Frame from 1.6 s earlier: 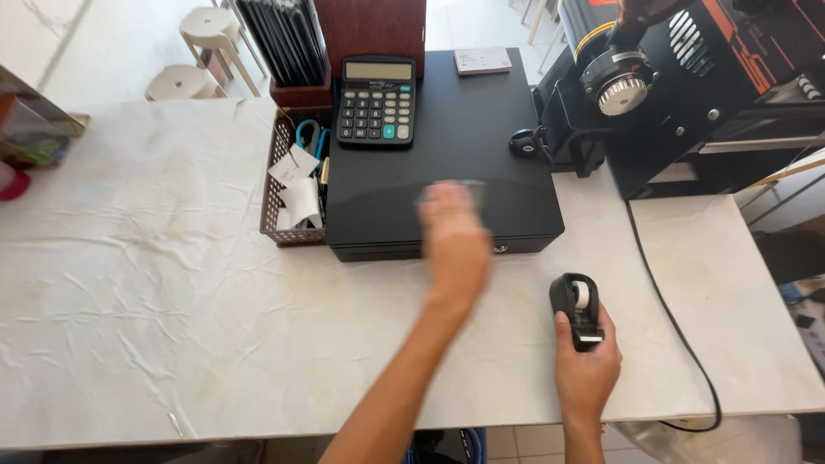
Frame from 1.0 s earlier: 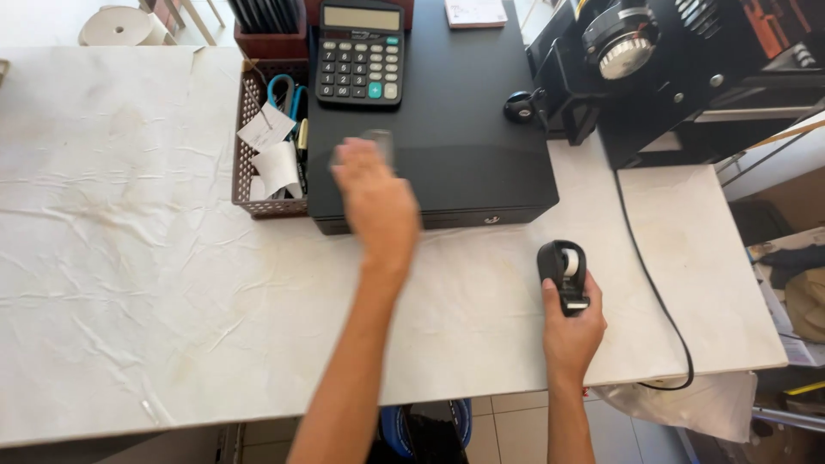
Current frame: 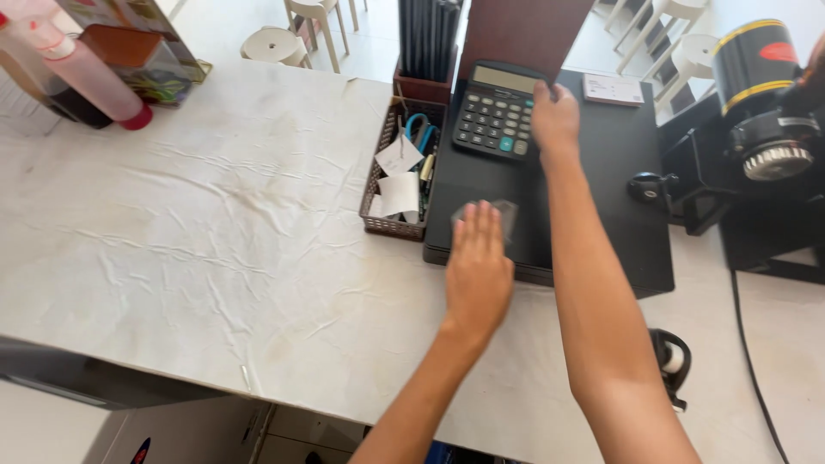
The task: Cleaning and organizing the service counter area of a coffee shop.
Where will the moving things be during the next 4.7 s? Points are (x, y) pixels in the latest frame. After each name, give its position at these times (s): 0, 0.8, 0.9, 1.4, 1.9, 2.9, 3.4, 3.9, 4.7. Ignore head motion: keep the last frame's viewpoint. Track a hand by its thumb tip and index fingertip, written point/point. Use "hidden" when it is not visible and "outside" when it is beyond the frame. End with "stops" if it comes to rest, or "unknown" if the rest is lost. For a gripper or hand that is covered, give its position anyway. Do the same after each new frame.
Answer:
gray cleaning cloth: (486, 220) (547, 139) (529, 114) (490, 106) (485, 171) (608, 146) (579, 177) (586, 250) (550, 227)
black desktop calculator: (499, 112) (588, 230) (590, 232) (591, 234) (588, 239) (587, 291) (627, 289) (625, 295) hidden
left hand: (496, 252)/(482, 207) (530, 155)/(545, 126) (517, 137)/(528, 108) (471, 137)/(488, 114) (481, 197)/(486, 161) (591, 174)/(606, 144) (547, 203)/(578, 183) (584, 294)/(589, 271) (587, 262)/(580, 216)
right hand: (540, 84)/(557, 81) (643, 184)/(634, 181) (644, 189)/(634, 186) (637, 193)/(626, 191) (641, 193)/(630, 189) (623, 225)/(600, 228) (676, 215)/(640, 230) (672, 217)/(637, 231) unknown

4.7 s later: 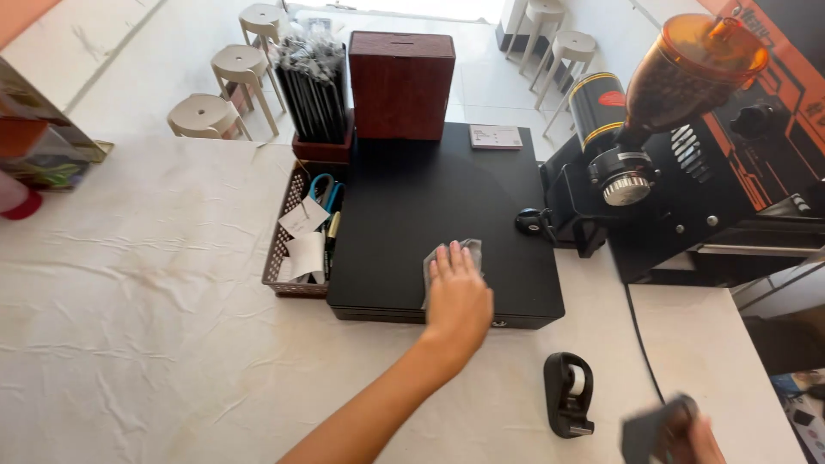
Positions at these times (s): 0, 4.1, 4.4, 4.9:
gray cleaning cloth: (454, 263) (540, 336) (382, 322) (293, 312)
left hand: (491, 291)/(478, 249) (474, 340)/(516, 332) (329, 338)/(368, 324) (304, 367)/(316, 345)

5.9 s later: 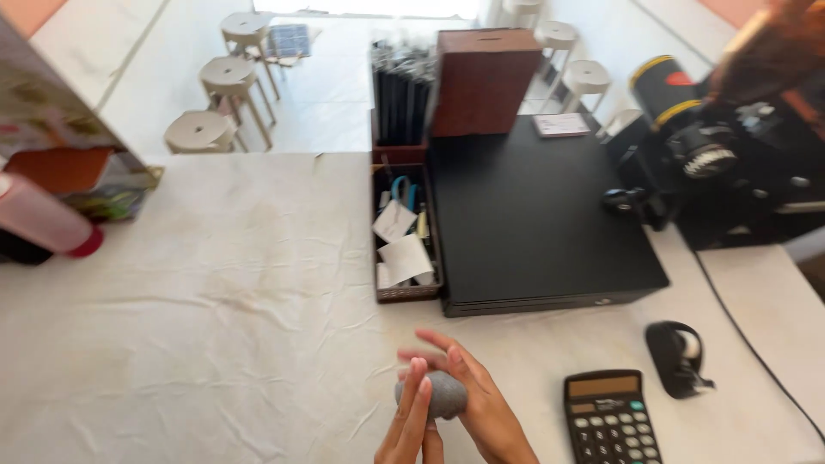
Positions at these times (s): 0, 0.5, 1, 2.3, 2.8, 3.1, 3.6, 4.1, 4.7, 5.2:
gray cleaning cloth: (436, 394) (550, 446) (538, 428) hidden hidden hidden (384, 319) (338, 342) (419, 384) (360, 389)
wooden tip box: (482, 82) (482, 82) (482, 82) (491, 80) (453, 284) (400, 369) (427, 346) (401, 372) (389, 382) (391, 424)
left hand: (415, 415)/(419, 380) (547, 442)/(538, 424) (533, 429)/(526, 421) unknown
right hand: (458, 346)/(425, 335) (557, 434)/(547, 420) (546, 426)/(540, 414) (500, 98)/(502, 26) (484, 306)/(483, 214) (437, 377)/(379, 351) (457, 371)/(446, 303) (433, 396)/(421, 321) (422, 409)/(414, 352) outside/(440, 370)

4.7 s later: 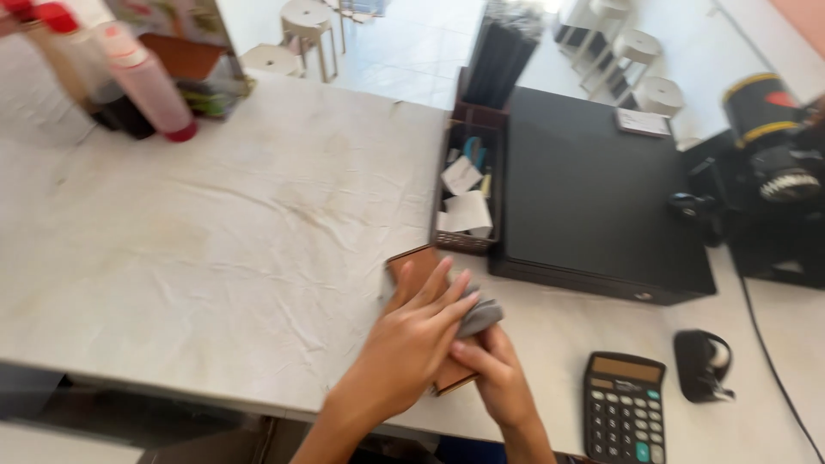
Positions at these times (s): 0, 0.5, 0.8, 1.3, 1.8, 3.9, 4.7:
gray cleaning cloth: (476, 313) (410, 311) (397, 353) (443, 309) (434, 355) hidden (625, 189)
wooden tip box: (432, 316) (426, 352) (447, 358) (588, 256) (587, 77) (578, 67) (578, 67)
left hand: (450, 334)/(471, 294) (393, 375)/(400, 318) (413, 391)/(416, 354) (461, 319)/(439, 324) (450, 357)/(436, 342) unknown
right hand: (465, 342)/(461, 295) (425, 383)/(484, 316) (481, 415)/(503, 326) (603, 304)/(612, 229) (600, 83)/(612, 33) (649, 119)/(654, 76) (717, 153)/(713, 129)

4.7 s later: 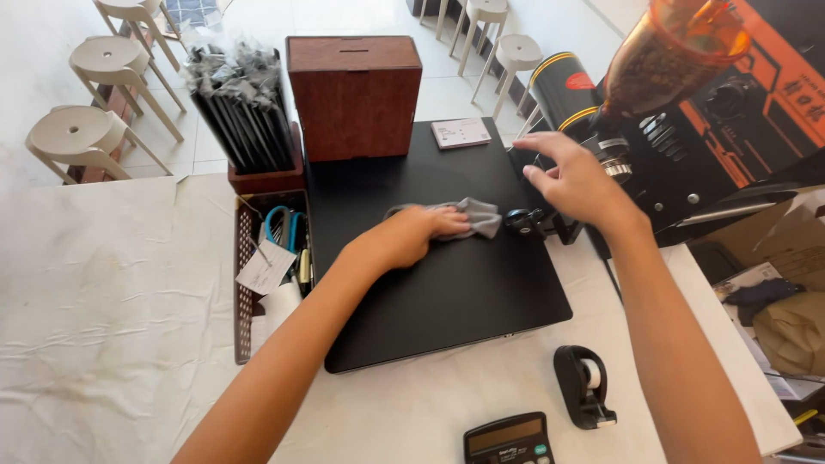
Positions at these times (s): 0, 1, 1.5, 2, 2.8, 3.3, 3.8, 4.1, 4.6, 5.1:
gray cleaning cloth: (462, 218) (503, 256) (413, 316) (395, 335) (338, 447) (320, 455) (313, 461) (315, 461) (328, 457) (335, 457)
black tape dispenser: (584, 385) (584, 385) (598, 375) (547, 279) (548, 273) stops
black desktop calculator: (511, 450) (511, 450) (511, 450) (511, 450) (509, 448) (385, 276) stops
left hand: (430, 235)/(472, 224) (475, 301)/(500, 266) (386, 375)/(402, 334) (366, 379)/(382, 353) outside/(322, 445) (283, 457)/(296, 440) outside/(294, 451) outside/(301, 459) outside/(307, 458) outside/(313, 455)
right hand: (526, 170)/(516, 142) (583, 306)/(571, 283) (581, 400)/(616, 372) (528, 301)/(563, 272) (520, 394)/(509, 384) (402, 217)/(392, 212) (441, 250)/(451, 222) (458, 376)/(470, 344) (416, 350)/(445, 315) (421, 354)/(443, 321)

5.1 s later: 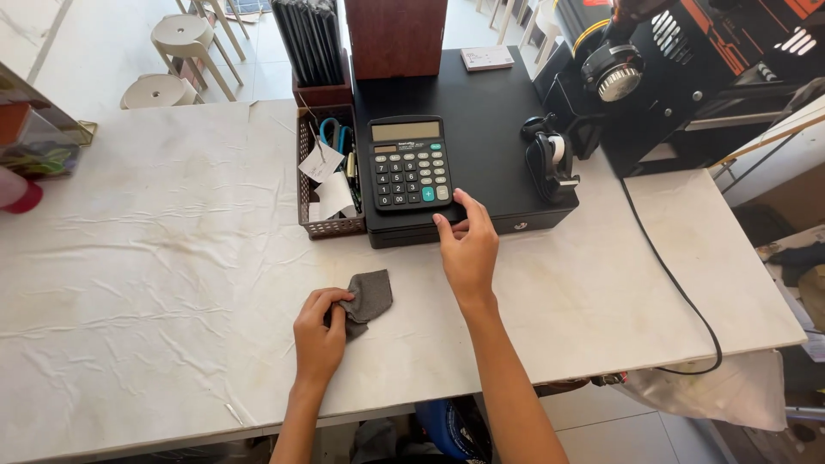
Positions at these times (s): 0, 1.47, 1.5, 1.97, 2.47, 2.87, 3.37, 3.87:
gray cleaning cloth: (366, 300) (434, 308) (389, 297) (488, 266) (412, 334) (69, 281) (175, 225) (307, 196)
left hand: (338, 303)/(349, 297) (445, 345)/(452, 302) (397, 329)/(403, 297) (478, 295)/(473, 256) (412, 358)/(417, 325) (96, 303)/(66, 282) (203, 253)/(184, 223) (297, 214)/(300, 184)
right hand: (436, 216)/(455, 190) (576, 286)/(574, 268) (575, 286)/(572, 267) (512, 306)/(504, 292) (497, 261)/(493, 253) (350, 328)/(354, 312) (317, 314)/(329, 292) (321, 318)/(336, 285)

